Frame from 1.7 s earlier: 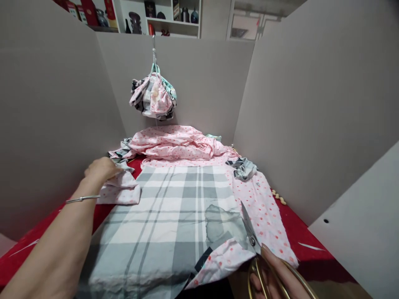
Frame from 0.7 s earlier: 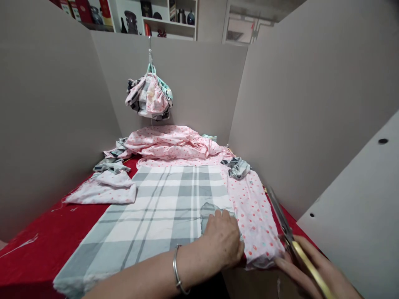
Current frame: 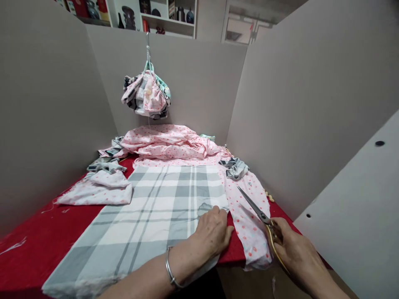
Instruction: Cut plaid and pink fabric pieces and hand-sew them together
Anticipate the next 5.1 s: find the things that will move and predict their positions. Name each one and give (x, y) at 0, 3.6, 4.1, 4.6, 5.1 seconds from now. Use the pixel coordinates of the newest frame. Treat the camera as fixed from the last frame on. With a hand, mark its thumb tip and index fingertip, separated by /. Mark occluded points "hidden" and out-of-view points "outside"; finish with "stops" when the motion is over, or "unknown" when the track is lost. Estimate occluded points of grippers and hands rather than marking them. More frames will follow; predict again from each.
gold-handled scissors: (268, 224) (239, 242) stops
left hand: (228, 226)/(224, 220) (230, 231)/(234, 225) stops
right hand: (272, 236)/(268, 227) (241, 237)/(233, 253) (238, 232)/(230, 251) (233, 229)/(229, 248) (237, 231)/(229, 251)

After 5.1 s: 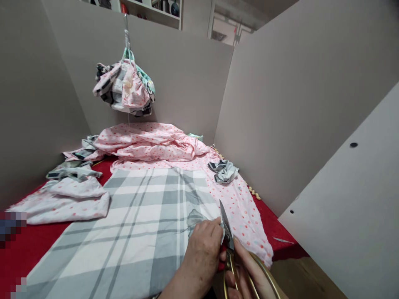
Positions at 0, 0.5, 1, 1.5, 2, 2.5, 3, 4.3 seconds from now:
gold-handled scissors: (231, 248) (230, 248) (230, 248) (229, 248) (232, 245) (229, 239) (228, 238) (225, 227)
grey plaid fabric with dotted backing: (134, 234) (133, 234) (133, 232) (133, 231) (134, 230) (134, 230) (135, 228) (136, 226)
right hand: (230, 237)/(223, 259) (229, 237)/(222, 257) (228, 236)/(224, 259) (228, 235)/(224, 259) (231, 231)/(225, 252) (228, 224)/(224, 249) (227, 224)/(223, 248) (224, 212)/(222, 237)

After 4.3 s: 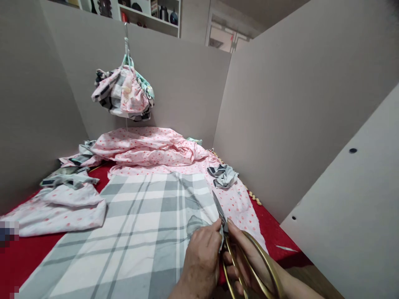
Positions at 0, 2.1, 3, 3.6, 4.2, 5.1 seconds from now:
gold-handled scissors: (227, 237) hidden (209, 164) (212, 164) (215, 172) (221, 179)
grey plaid fabric with dotted backing: (133, 237) (136, 227) (146, 227) (148, 229) (151, 234) (161, 230)
pale pink dotted fabric offcut: (64, 209) (64, 209) (64, 209) (64, 209) (64, 209) (58, 149)
grey plaid fabric scrap: (69, 178) (69, 178) (69, 178) (69, 178) (69, 178) (47, 168)
pink and dark plaid scrap: (80, 156) (80, 156) (80, 156) (80, 156) (80, 156) (88, 152)
left hand: (221, 243)/(228, 237) (198, 221)/(202, 223) (202, 224)/(206, 224) (212, 238)/(214, 236) (219, 251)/(215, 224) (84, 167)/(86, 163)

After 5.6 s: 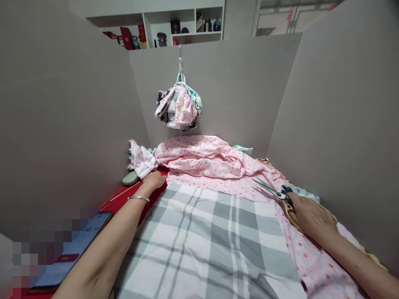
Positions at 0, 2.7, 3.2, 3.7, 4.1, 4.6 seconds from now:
gold-handled scissors: (287, 199) outside outside stops
grey plaid fabric with dotted backing: (209, 245) hidden (182, 274) (198, 255) (212, 233) (207, 233)
right hand: (290, 206)/(287, 200) outside outside outside (261, 261)/(250, 242) (252, 225)/(259, 234)

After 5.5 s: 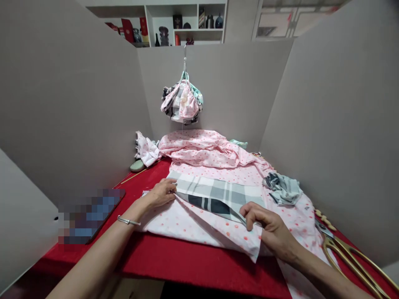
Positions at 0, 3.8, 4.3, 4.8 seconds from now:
grey plaid fabric with dotted backing: (206, 212) (204, 241) (199, 243) (228, 243)
left hand: (173, 196)/(176, 196) (164, 184)/(162, 183) (155, 182)/(152, 181) (201, 241)/(209, 242)

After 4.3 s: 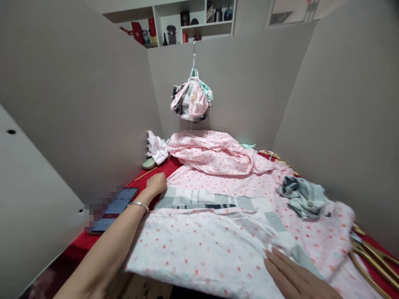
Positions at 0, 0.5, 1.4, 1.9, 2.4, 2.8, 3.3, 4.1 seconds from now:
grey plaid fabric with dotted backing: (212, 239) (243, 240) (236, 231) (236, 231) (248, 253) (247, 247) (245, 234) (229, 235)
left hand: (165, 179)/(162, 178) (212, 237)/(219, 239) (216, 241)/(226, 224) (210, 205)/(209, 191) outside/(294, 274) (284, 252)/(282, 266) (292, 274)/(298, 274) (294, 273)/(304, 270)
right hand: (291, 281)/(263, 263) (301, 217)/(287, 205) (289, 193)/(286, 193) (236, 238)/(236, 209) (366, 243)/(359, 239) outside/(327, 290) outside (376, 258)/(362, 251)

